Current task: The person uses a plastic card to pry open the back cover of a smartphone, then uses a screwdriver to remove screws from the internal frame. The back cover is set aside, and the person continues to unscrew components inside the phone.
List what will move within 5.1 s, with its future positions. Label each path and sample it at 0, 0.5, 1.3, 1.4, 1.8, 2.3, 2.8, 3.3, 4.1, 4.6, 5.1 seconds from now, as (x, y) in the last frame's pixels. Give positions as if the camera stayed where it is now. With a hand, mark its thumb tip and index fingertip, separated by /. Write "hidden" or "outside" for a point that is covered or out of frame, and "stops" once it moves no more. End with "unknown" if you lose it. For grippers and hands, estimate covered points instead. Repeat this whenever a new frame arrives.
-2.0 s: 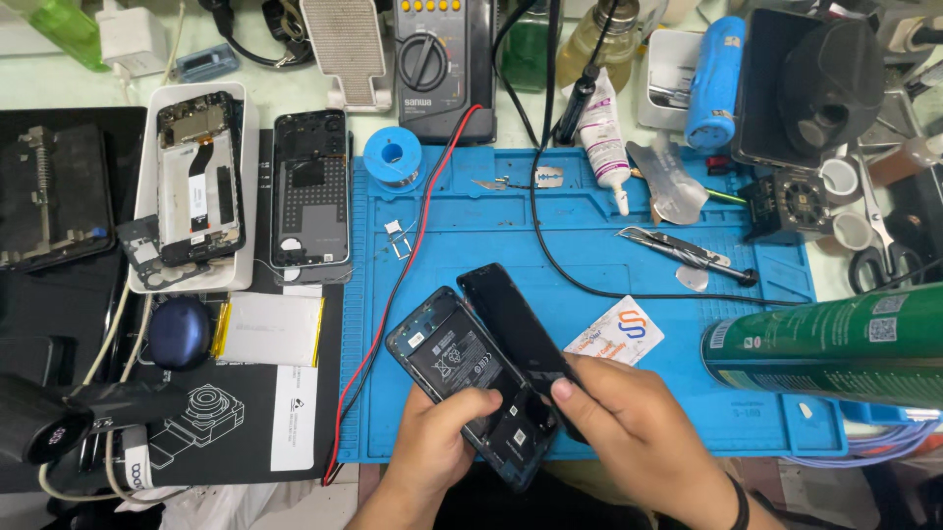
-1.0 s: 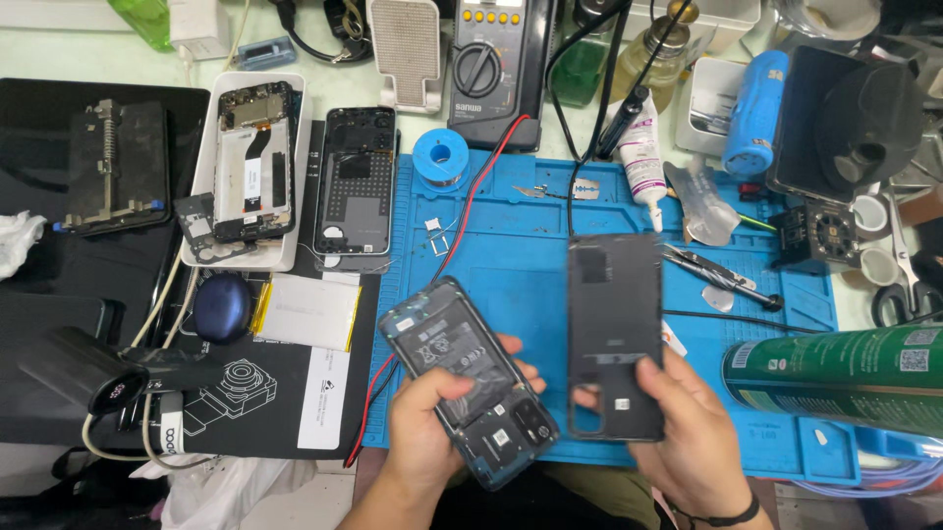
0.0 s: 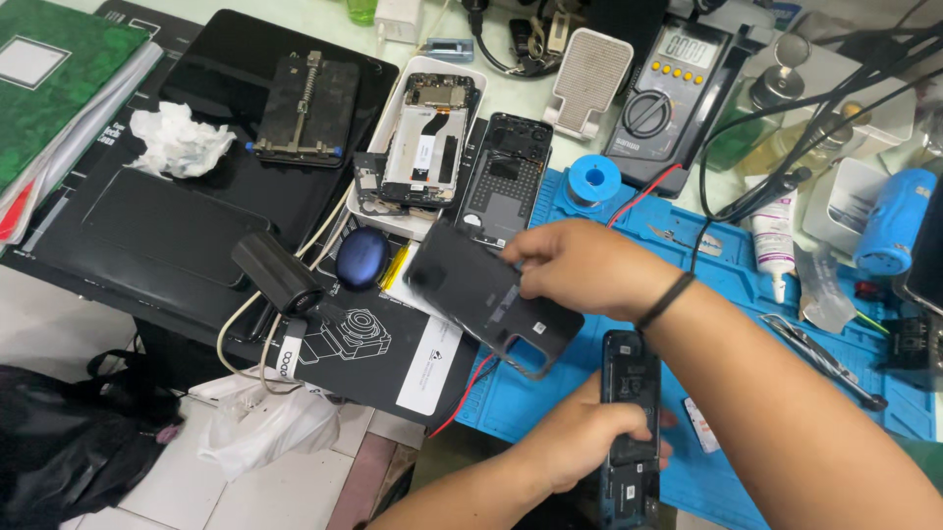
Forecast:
smartphone with exposed black battery: (631, 430) (593, 489) (407, 461) (396, 460) (397, 441) (393, 435) (415, 436) (417, 444) (473, 447) (582, 390) (628, 383)
black phone back cover: (491, 297) (497, 335) (424, 321) (416, 325) (417, 313) (491, 291) (509, 190) (501, 281) (411, 324) stops
silver battery with yellow tape: (401, 272) (401, 272) (401, 272) (401, 272) (413, 264) (468, 325) (471, 199) (497, 176) stops
white plastic card with logo: (701, 425) (701, 425) (701, 425) (701, 425) (701, 425) (701, 425) (701, 425) (701, 425) (701, 425) (739, 411) (742, 293)
left hand: (641, 428)/(652, 388) (554, 527)/(598, 479) (413, 453)/(472, 442) (407, 448)/(466, 441) (403, 471)/(454, 433) (405, 488)/(451, 442) (409, 481)/(458, 402) (409, 484)/(474, 429) (464, 451)/(507, 403) (581, 378)/(595, 356) (629, 381)/(627, 349)
right hand: (523, 288)/(501, 272) (511, 307)/(498, 312) (418, 360)/(462, 266) (407, 353)/(454, 257) (404, 328)/(454, 266) (472, 283)/(492, 270) (499, 158)/(522, 175) (527, 263)/(520, 240) (543, 328)/(556, 313) (748, 411)/(761, 388) (631, 467)/(673, 358)

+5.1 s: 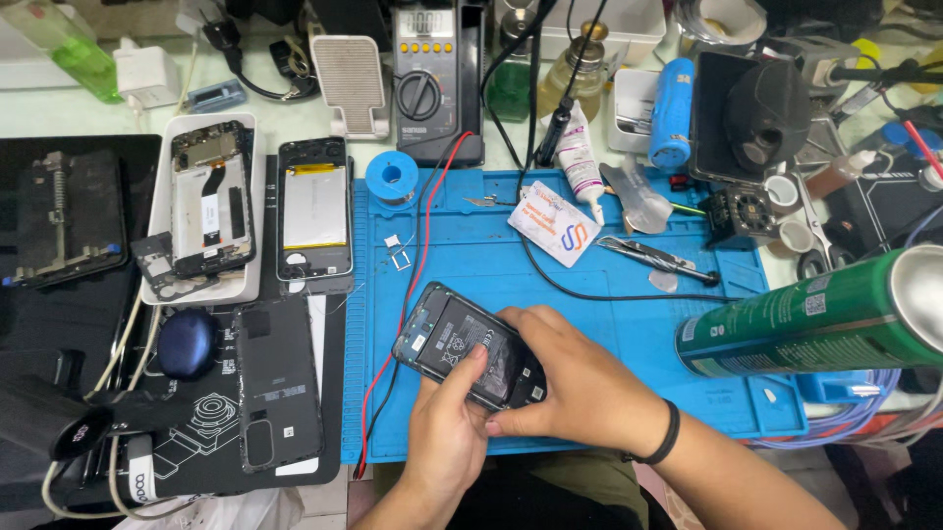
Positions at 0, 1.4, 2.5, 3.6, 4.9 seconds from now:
smartphone with exposed black battery: (474, 355) (534, 368) (541, 357) (523, 355) (523, 362)
dark precision screwdriver: (667, 262) (620, 248) (636, 352) (539, 347) (525, 348)
left hand: (475, 352)/(472, 322) (527, 426)/(481, 326) (520, 400)/(460, 320) (517, 392)/(434, 306) (509, 386)/(481, 345)
right hand: (493, 431)/(502, 316) (653, 272)/(649, 263) (631, 370)/(628, 333) (527, 353)/(554, 343) (532, 352)/(536, 334)

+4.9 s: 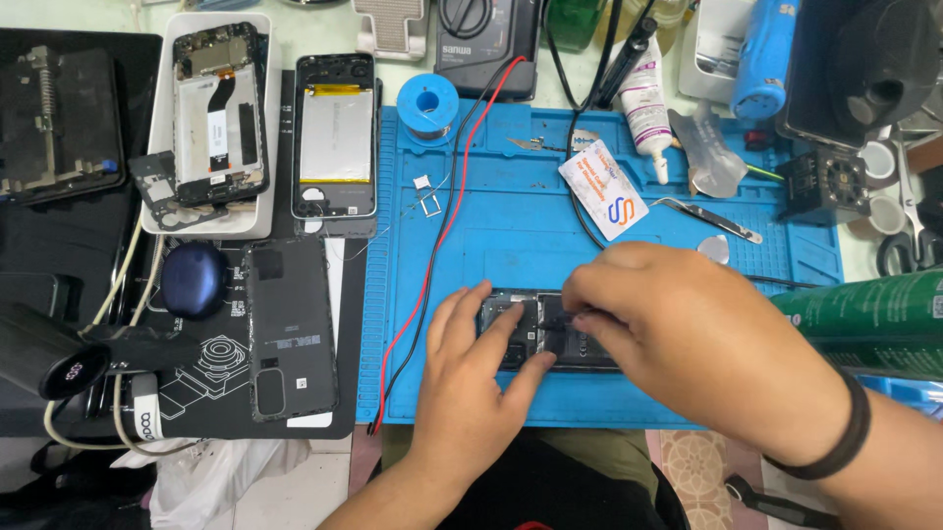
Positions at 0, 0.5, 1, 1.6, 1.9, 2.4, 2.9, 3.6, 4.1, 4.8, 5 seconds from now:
smartphone with exposed black battery: (557, 331) (579, 332) (579, 332) (572, 331) (541, 330) (564, 334) (564, 332) (592, 329) (592, 329) (539, 332) (533, 340)
dark precision screwdriver: (563, 318) (668, 274) (669, 301) (577, 292) (541, 291) (554, 286) (561, 293) (658, 259) (653, 285) (525, 291) (522, 290)
left hand: (545, 359)/(517, 311) (538, 253)/(527, 249) (548, 304)/(530, 292) (564, 368)/(509, 277) (557, 364)/(496, 275) (553, 367)/(498, 282) (544, 333)/(522, 289) (540, 271)/(530, 264) (525, 294)/(501, 220) (543, 367)/(459, 273) (536, 371)/(457, 278)
right hand: (583, 327)/(589, 307) (679, 286)/(694, 270) (660, 309)/(672, 292) (590, 289)/(601, 278) (564, 313)/(574, 294) (564, 279)/(558, 253) (564, 304)/(556, 271) (678, 272)/(679, 248) (670, 296)/(672, 277) (526, 283)/(552, 275) (512, 283)/(502, 267)

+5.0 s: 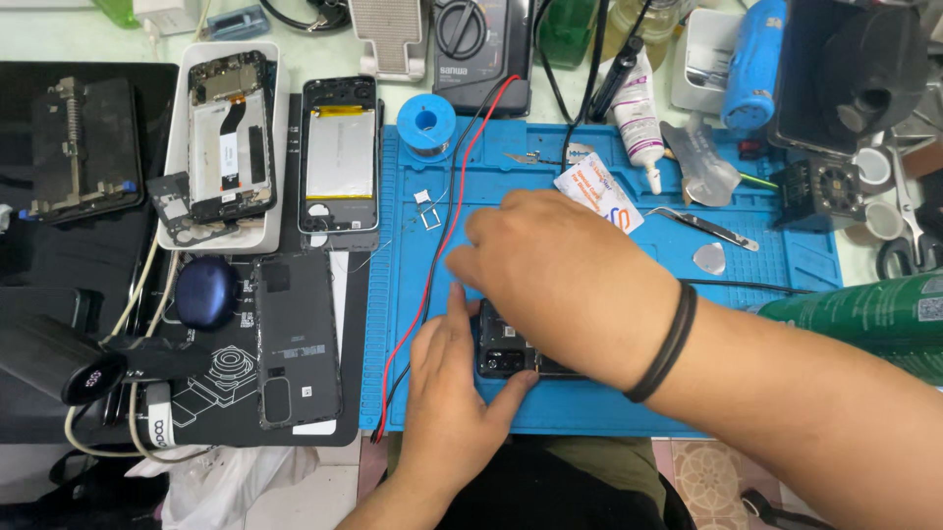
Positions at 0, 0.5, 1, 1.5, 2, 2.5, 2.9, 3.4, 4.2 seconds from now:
smartphone with exposed black battery: (528, 347) (523, 342) (568, 339) (568, 339) (554, 343) (525, 352) (542, 347) (530, 354) (520, 345)
dark precision screwdriver: (512, 297) (502, 294) (560, 285) (646, 259) (538, 292) (509, 294) (486, 295) hidden hidden
left hand: (530, 377)/(451, 287) (533, 385)/(453, 290) (501, 325)/(477, 242) (527, 236)/(519, 141) (530, 380)/(447, 273) (517, 380)/(433, 279) (515, 378)/(430, 277) (516, 378)/(429, 275) (510, 377)/(429, 287)
right hand: (502, 291)/(492, 276) (516, 300)/(494, 265) (568, 300)/(568, 278) (650, 263)/(661, 247) (542, 292)/(554, 279) (489, 294)/(500, 278) (494, 284)/(513, 276) (469, 298)/(467, 268) (493, 296)/(497, 286)

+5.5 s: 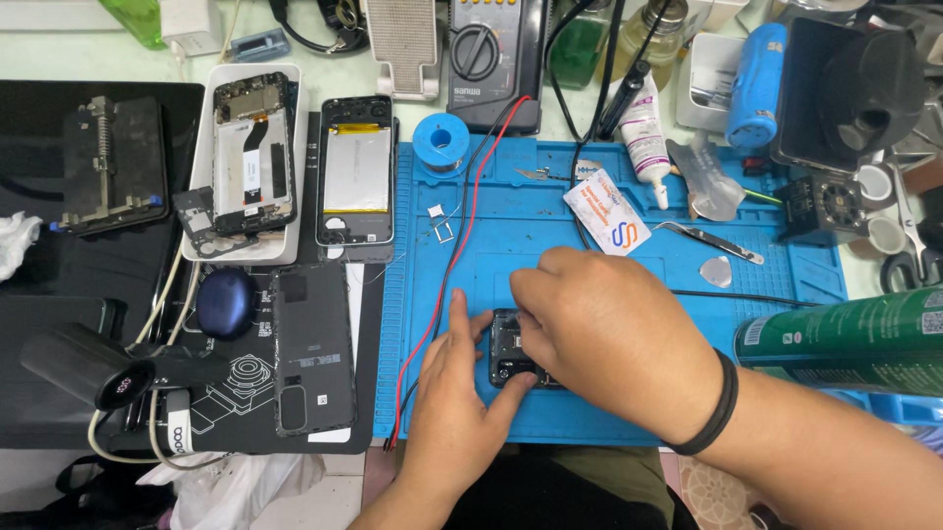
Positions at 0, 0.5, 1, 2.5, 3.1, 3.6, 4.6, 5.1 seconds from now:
smartphone with exposed black battery: (522, 353) (512, 354) (513, 358) (596, 352) (554, 351) (507, 379) (575, 355) (584, 350)
dark precision screwdriver: hidden hidden hidden (659, 302) (575, 333) (577, 331) (581, 326) (632, 355)
left hand: (529, 381)/(455, 293) (530, 379)/(475, 300) (548, 398)/(458, 296) (538, 282)/(509, 229) (559, 392)/(465, 306) (545, 391)/(486, 327) (532, 372)/(505, 334) (566, 399)/(506, 305)
right hand: (526, 321)/(544, 315) (517, 324)/(529, 312) (502, 327)/(487, 291) (662, 308)/(667, 294) (568, 348)/(575, 333) (522, 364)/(514, 351) (593, 347)/(589, 321) (624, 372)/(619, 347)

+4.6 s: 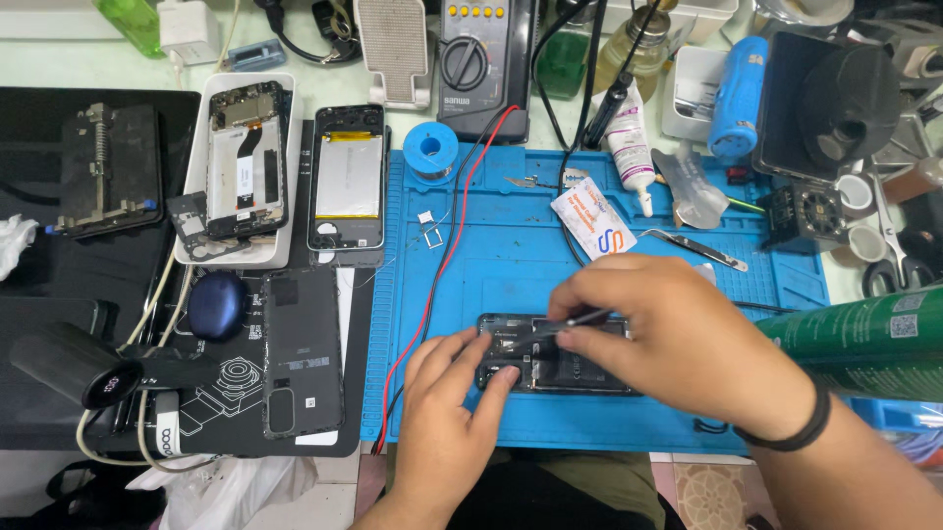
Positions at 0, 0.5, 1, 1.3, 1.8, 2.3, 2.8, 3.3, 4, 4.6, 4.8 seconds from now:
smartphone with exposed black battery: (554, 356) (563, 351) (547, 342) (534, 350) (517, 349) (543, 351) (533, 354) (508, 352) (599, 332) (471, 328) (473, 330)
dark precision screwdriver: (557, 327) (608, 355) hidden hidden hidden hidden (560, 359) (521, 361) hidden hidden hidden
left hand: (513, 373)/(487, 336) (547, 400)/(488, 307) (533, 404)/(474, 314) (531, 402)/(473, 317) (531, 400)/(474, 320) (536, 408)/(515, 361) (515, 403)/(447, 325) (498, 395)/(438, 323) (486, 400)/(445, 331) stops
right hand: (568, 347)/(564, 321) (600, 372)/(595, 348) (550, 409)/(558, 392) (573, 410)/(576, 400) (548, 412)/(525, 381) (590, 403)/(564, 390) (550, 374)/(554, 352) (520, 373)/(530, 353) (467, 407)/(457, 385) (490, 398)/(450, 365) (481, 406)/(468, 375)

